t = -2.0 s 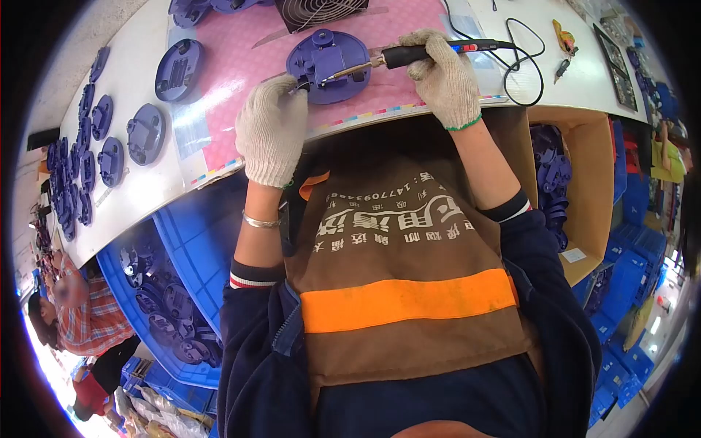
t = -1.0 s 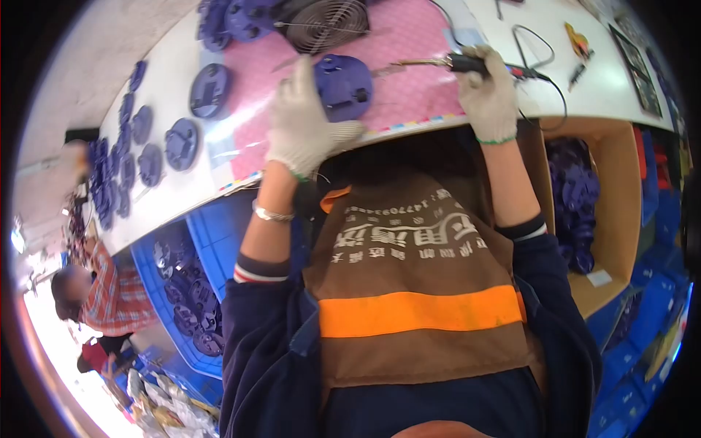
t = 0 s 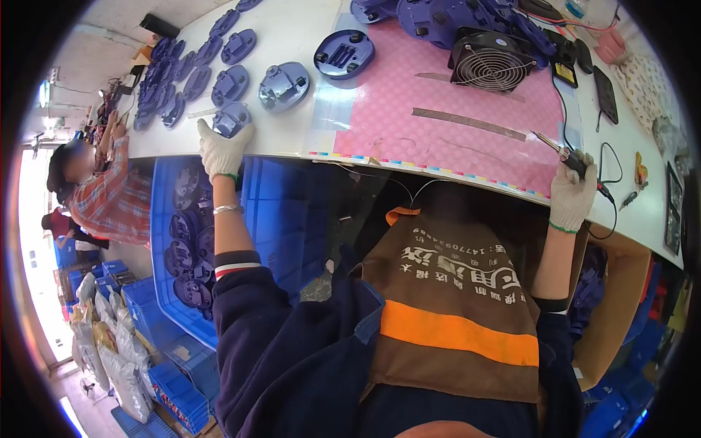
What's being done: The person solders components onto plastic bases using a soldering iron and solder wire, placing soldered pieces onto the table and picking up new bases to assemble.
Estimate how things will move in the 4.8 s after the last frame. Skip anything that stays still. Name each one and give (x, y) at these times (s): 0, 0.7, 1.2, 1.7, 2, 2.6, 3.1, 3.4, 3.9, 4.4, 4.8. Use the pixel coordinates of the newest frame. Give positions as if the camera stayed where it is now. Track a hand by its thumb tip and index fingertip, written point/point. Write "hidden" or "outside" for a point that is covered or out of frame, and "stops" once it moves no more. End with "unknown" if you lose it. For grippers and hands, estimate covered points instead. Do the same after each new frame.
soldering iron: (573, 162) (572, 163) (573, 163) (572, 161) (571, 158) (558, 149) (558, 153) (558, 152) (548, 138) stops
solder wire: (378, 175) (378, 175) (378, 175) (391, 186) (399, 192) (429, 106) (443, 93) (440, 93) (448, 96) (448, 96) (454, 97)
round purple plastic base: (344, 54) (352, 50) (450, 129) (479, 130) (489, 132) stops
left hand: (249, 128)/(198, 121) (358, 66)/(340, 54) (438, 141)/(407, 99) (465, 136)/(457, 106) (426, 203)/(410, 195) (450, 121)/(446, 111) (450, 100)/(447, 95) (442, 99)/(437, 96) (455, 102)/(449, 96) (457, 99)/(451, 91) (460, 100)/(457, 91)
right hand: (591, 166)/(584, 157) (584, 161)/(579, 154) (592, 163)/(583, 155) (591, 163)/(583, 156) (588, 161)/(580, 154) (578, 147)/(570, 140) (579, 151)/(572, 144) (578, 151)/(568, 143) (566, 139)/(559, 130) stops

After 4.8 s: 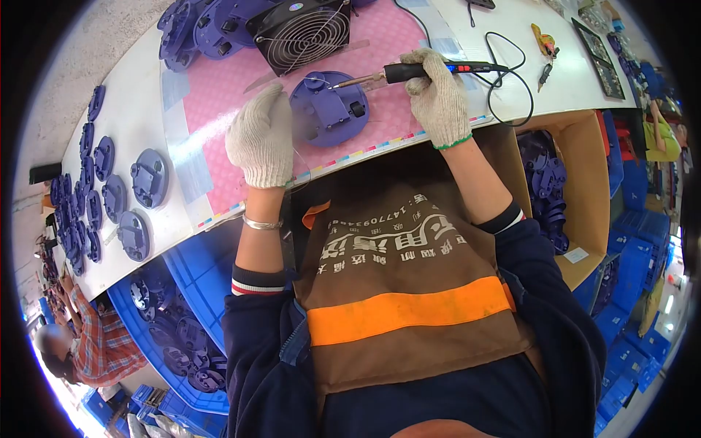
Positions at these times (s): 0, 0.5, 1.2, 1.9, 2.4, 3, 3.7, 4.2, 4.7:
soldering iron: (405, 71) (401, 71) (400, 70) (401, 70) (403, 72) (402, 72) (403, 74) (404, 74) (402, 90)
solder wire: (303, 79) (303, 82) (302, 81) (304, 82) (304, 82) (304, 83) (304, 83) (303, 83) (301, 109)
right hand: (426, 60)/(413, 56) (425, 57)/(410, 54) (423, 57)/(410, 54) (424, 59)/(411, 55) (415, 73)/(416, 55) (422, 66)/(412, 57) (425, 66)/(411, 58) (429, 65)/(418, 54) (422, 75)/(408, 69)

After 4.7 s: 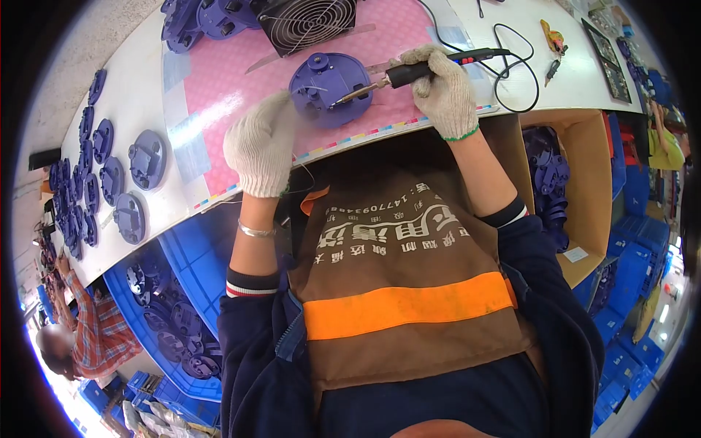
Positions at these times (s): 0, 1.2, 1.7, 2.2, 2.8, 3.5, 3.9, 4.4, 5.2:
solder wire: (303, 89) (310, 106) (311, 106) (313, 106) (315, 107) (318, 107) (318, 108) (318, 108) hidden
left hand: (287, 105)/(282, 93) (297, 122)/(291, 109) (300, 122)/(296, 109) (302, 122)/(296, 111) (303, 124)/(298, 113) (306, 125)/(303, 113) unknown

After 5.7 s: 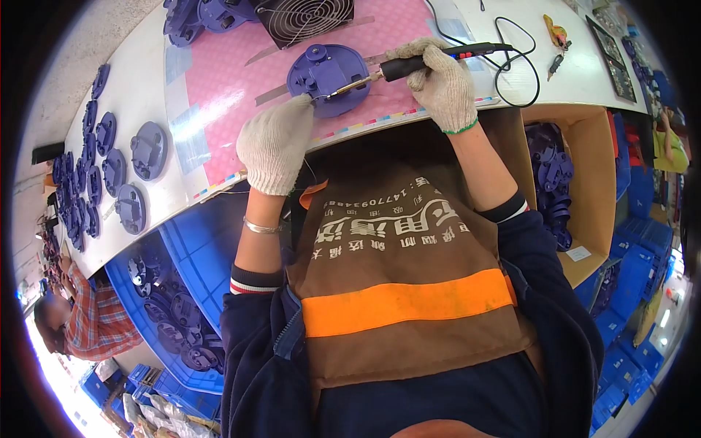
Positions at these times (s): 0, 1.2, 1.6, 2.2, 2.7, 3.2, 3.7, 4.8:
soldering iron: (402, 68) (403, 68) (403, 69) (406, 68) (417, 64) (462, 61) stops
solder wire: hidden (318, 99) (318, 100) (318, 99) (310, 113) (263, 188) stops
round purple plastic base: (329, 81) (329, 81) (329, 81) (329, 81) (329, 81) (329, 81) (301, 80) (130, 110)
right hand: (425, 54)/(413, 46) (420, 60)/(413, 53) (419, 68)/(416, 56) (422, 63)/(417, 56) (439, 52)/(428, 43) (489, 57)/(475, 47) (482, 54)/(474, 46) (490, 51)/(478, 44)

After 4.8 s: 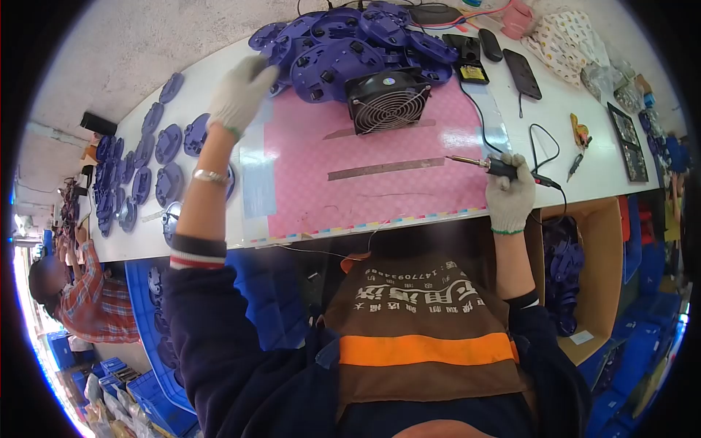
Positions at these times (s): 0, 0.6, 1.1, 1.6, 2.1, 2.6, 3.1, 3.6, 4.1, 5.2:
soldering iron: (503, 169) (504, 172) (504, 171) (504, 172) (502, 171) (501, 172) (499, 170) (458, 157) stops
solder wire: (307, 251) (307, 251) (307, 251) (307, 251) (307, 251) (378, 220) (359, 172) (374, 154) (380, 151) (388, 153)
round purple plastic base: (291, 53) (333, 41) (352, 168) (410, 185) (400, 174) stops
left hand: (275, 69)/(262, 62) (311, 31)/(303, 27) (328, 182)/(315, 147) (391, 206)/(398, 164) (403, 196)/(381, 158) (378, 226)/(375, 219) (356, 187)/(354, 179) (362, 167)/(357, 161) (368, 162)/(363, 154) (380, 168)/(379, 160)
right hand: (523, 163)/(515, 156) (526, 166)/(519, 161) (523, 166)/(518, 161) (523, 169)/(518, 161) (520, 166)/(515, 160) (507, 171)/(500, 161) (515, 165)/(506, 160) (467, 157)/(464, 149) (463, 167)/(470, 153) (467, 167)/(470, 153)

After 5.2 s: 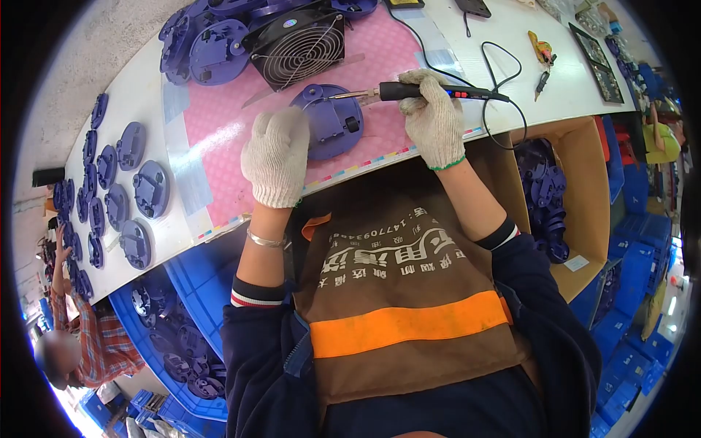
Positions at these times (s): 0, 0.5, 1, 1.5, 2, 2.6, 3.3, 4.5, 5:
right hand: (408, 97)/(408, 81) (406, 100)/(407, 83) (404, 100)/(406, 83) (407, 96)/(406, 81) (418, 84)/(407, 78) stops

